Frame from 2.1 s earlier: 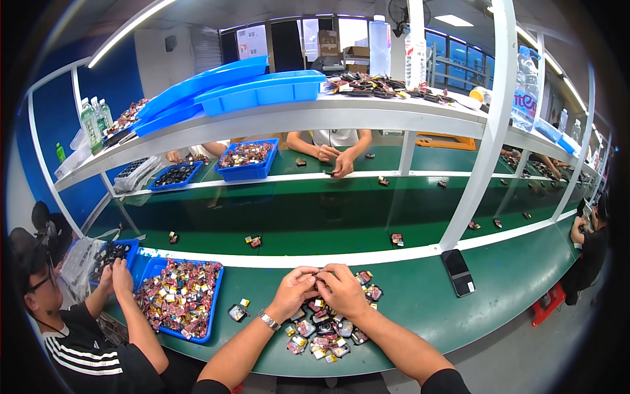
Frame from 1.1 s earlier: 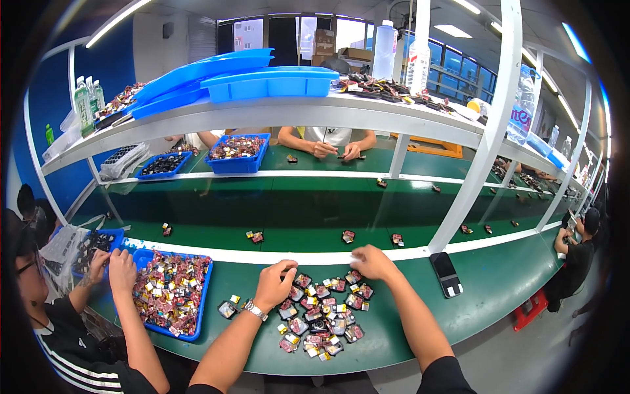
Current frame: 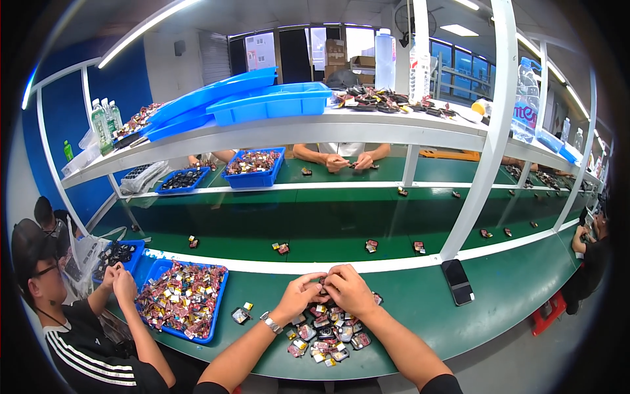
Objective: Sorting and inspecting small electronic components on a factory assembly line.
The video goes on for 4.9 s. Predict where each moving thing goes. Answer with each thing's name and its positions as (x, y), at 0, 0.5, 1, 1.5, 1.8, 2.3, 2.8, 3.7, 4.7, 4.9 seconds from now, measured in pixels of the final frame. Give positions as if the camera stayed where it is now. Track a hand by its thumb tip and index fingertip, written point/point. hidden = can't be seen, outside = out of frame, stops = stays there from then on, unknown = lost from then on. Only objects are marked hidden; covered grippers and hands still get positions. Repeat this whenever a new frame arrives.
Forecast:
small black casing with circuit board and battery: (324, 286) (326, 279) (320, 281) (325, 285) (325, 284) (329, 282) (328, 285) (337, 280) stops
left hand: (319, 285)/(325, 275) (318, 291)/(324, 279) (321, 294)/(326, 281) (321, 295)/(327, 287) (323, 296)/(328, 285) (321, 294)/(324, 284) (320, 293)/(323, 290) (318, 290)/(321, 284) stops
right hand: (328, 288)/(330, 284) (328, 292)/(328, 286) (330, 294)/(329, 290) (332, 306)/(328, 301) (334, 299)/(332, 295) (330, 299)/(327, 293) (330, 296)/(327, 293) (325, 296)/(324, 290) (325, 295)/(321, 288) (328, 293)/(327, 287)

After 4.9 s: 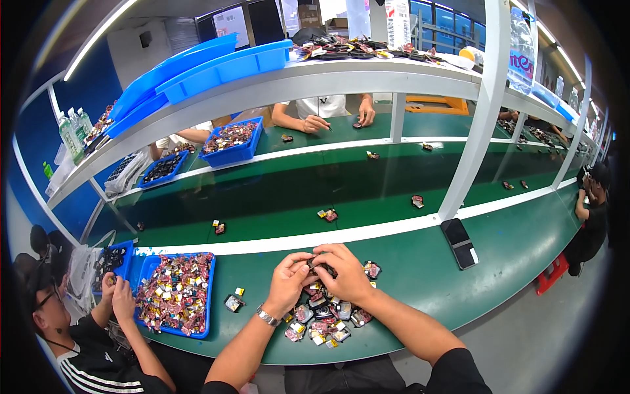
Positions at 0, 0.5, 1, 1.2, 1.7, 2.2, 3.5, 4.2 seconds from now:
small black casing with circuit board and battery: (317, 264) (312, 267) (320, 267) (321, 265) (320, 234) (377, 215) stops
small black casing with circuit board and battery: (329, 215) (329, 215) (329, 215) (329, 215) (329, 215) (356, 213) (279, 264) (288, 268)
left hand: (306, 265)/(308, 256) (309, 266)/(311, 256) (309, 266)/(310, 259) (312, 268)/(312, 258) (302, 262)/(301, 248) (295, 259)/(298, 252) (302, 258)/(310, 251) (309, 268)/(312, 248)
right hand: (319, 269)/(318, 263) (320, 267)/(319, 260) (319, 267)/(320, 260) (320, 265)/(321, 257) (327, 228)/(329, 224) (359, 217)/(372, 200) (315, 261)/(318, 251) (318, 263)/(314, 255)

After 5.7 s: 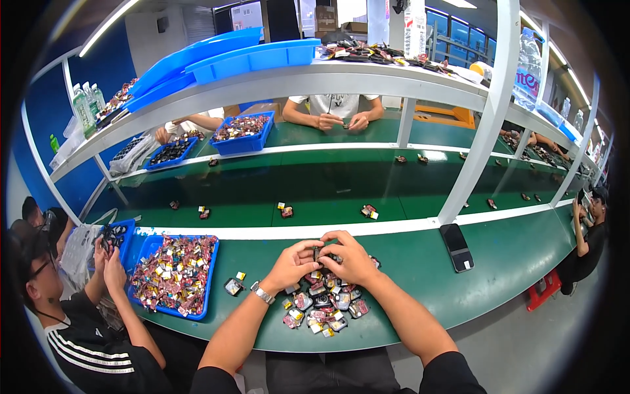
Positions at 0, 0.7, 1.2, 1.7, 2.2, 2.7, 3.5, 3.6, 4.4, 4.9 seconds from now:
small black casing with circuit board and battery: (320, 254) (324, 253) (324, 247) (325, 246) (327, 246) (327, 245) (330, 238) (328, 240) (332, 239) (324, 233)
left hand: (318, 265)/(323, 244) (311, 261)/(317, 249) (308, 256)/(315, 248) (308, 254)/(314, 247) (307, 254)/(313, 246) (306, 254)/(313, 246) (306, 250)/(313, 241) (307, 250)/(314, 241) (309, 252)/(312, 245) (309, 252)/(308, 239)
right hand: (324, 261)/(323, 255) (320, 266)/(321, 261) (317, 264)/(318, 259) (318, 262)/(317, 255) (317, 261)/(315, 255) (316, 262)/(314, 255) (317, 260)/(313, 252) (319, 257)/(318, 249) (317, 254)/(319, 248) (327, 238)/(325, 233)

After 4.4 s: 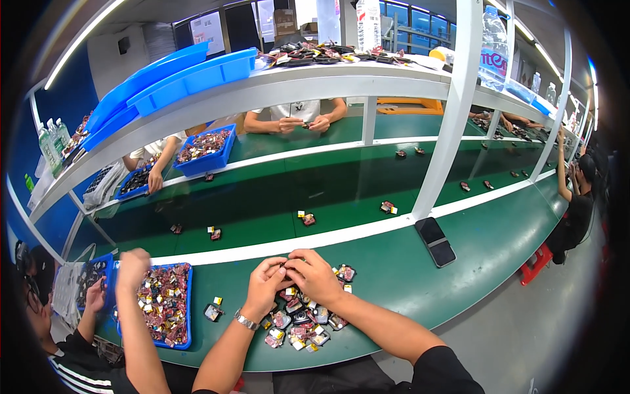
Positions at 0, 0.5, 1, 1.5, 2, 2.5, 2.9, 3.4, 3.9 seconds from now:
small black casing with circuit board and battery: (287, 266) (277, 261) (337, 210) (320, 220) stops
small black casing with circuit board and battery: (307, 219) (307, 219) (317, 216) (287, 271) (286, 270) (282, 271) (281, 271) (284, 271) (290, 269)
right hand: (290, 270)/(290, 264) (298, 252)/(295, 247) (323, 215)/(335, 205) (302, 277)/(291, 250) (291, 271)/(291, 259) (293, 272)/(291, 261) (294, 276)/(287, 265) (298, 276)/(294, 269) (297, 275)/(296, 271)

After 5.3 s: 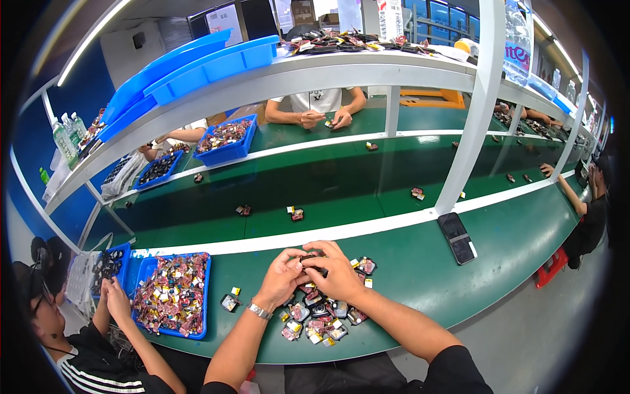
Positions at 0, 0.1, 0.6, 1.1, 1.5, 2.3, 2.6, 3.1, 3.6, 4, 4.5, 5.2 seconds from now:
small black casing with circuit board and battery: (311, 258) (311, 257) (338, 253) (345, 253) (285, 261) (284, 263) (349, 206) (362, 210) stops
small black casing with circuit board and battery: (296, 214) (296, 214) (296, 214) (296, 214) (296, 214) (296, 214) (296, 214) (303, 223) (283, 279) (303, 268) (282, 270) (289, 269)
left hand: (300, 263)/(304, 254) (298, 262)/(302, 253) (294, 264)/(295, 253) (296, 260)/(297, 250) (300, 259)/(302, 250) (296, 257)/(298, 244) (294, 256)/(295, 243) (292, 253)/(293, 246) (303, 259)/(313, 252) (300, 262)/(306, 256) stops
right hand: (310, 270)/(305, 262) (311, 270)/(305, 262) (304, 269)/(299, 262) (308, 265)/(307, 259) (310, 264)/(308, 258) (308, 263)/(307, 248) (355, 208)/(362, 194) (330, 225)/(339, 205) (315, 268)/(311, 250) (311, 267)/(309, 258) stops

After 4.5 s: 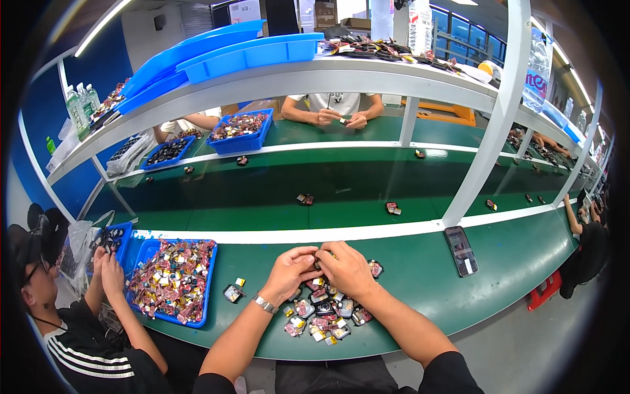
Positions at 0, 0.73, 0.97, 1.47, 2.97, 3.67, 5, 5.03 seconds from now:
small black casing with circuit board and battery: (317, 260) (321, 259) (323, 256) (327, 257) (333, 256) (330, 256) (330, 251) (337, 249)
left hand: (311, 256)/(317, 250) (310, 256)/(316, 249) (310, 255)/(315, 248) (311, 258)/(316, 249) (309, 259)/(314, 251) (310, 255)/(314, 246) (305, 254)/(308, 242) (303, 252)/(305, 240)
right hand: (324, 262)/(321, 254) (324, 264)/(321, 255) (324, 264)/(322, 257) (324, 266)/(325, 260) (316, 267)/(313, 261) (320, 261)/(320, 253) (316, 260)/(318, 246) (323, 252)/(326, 239)

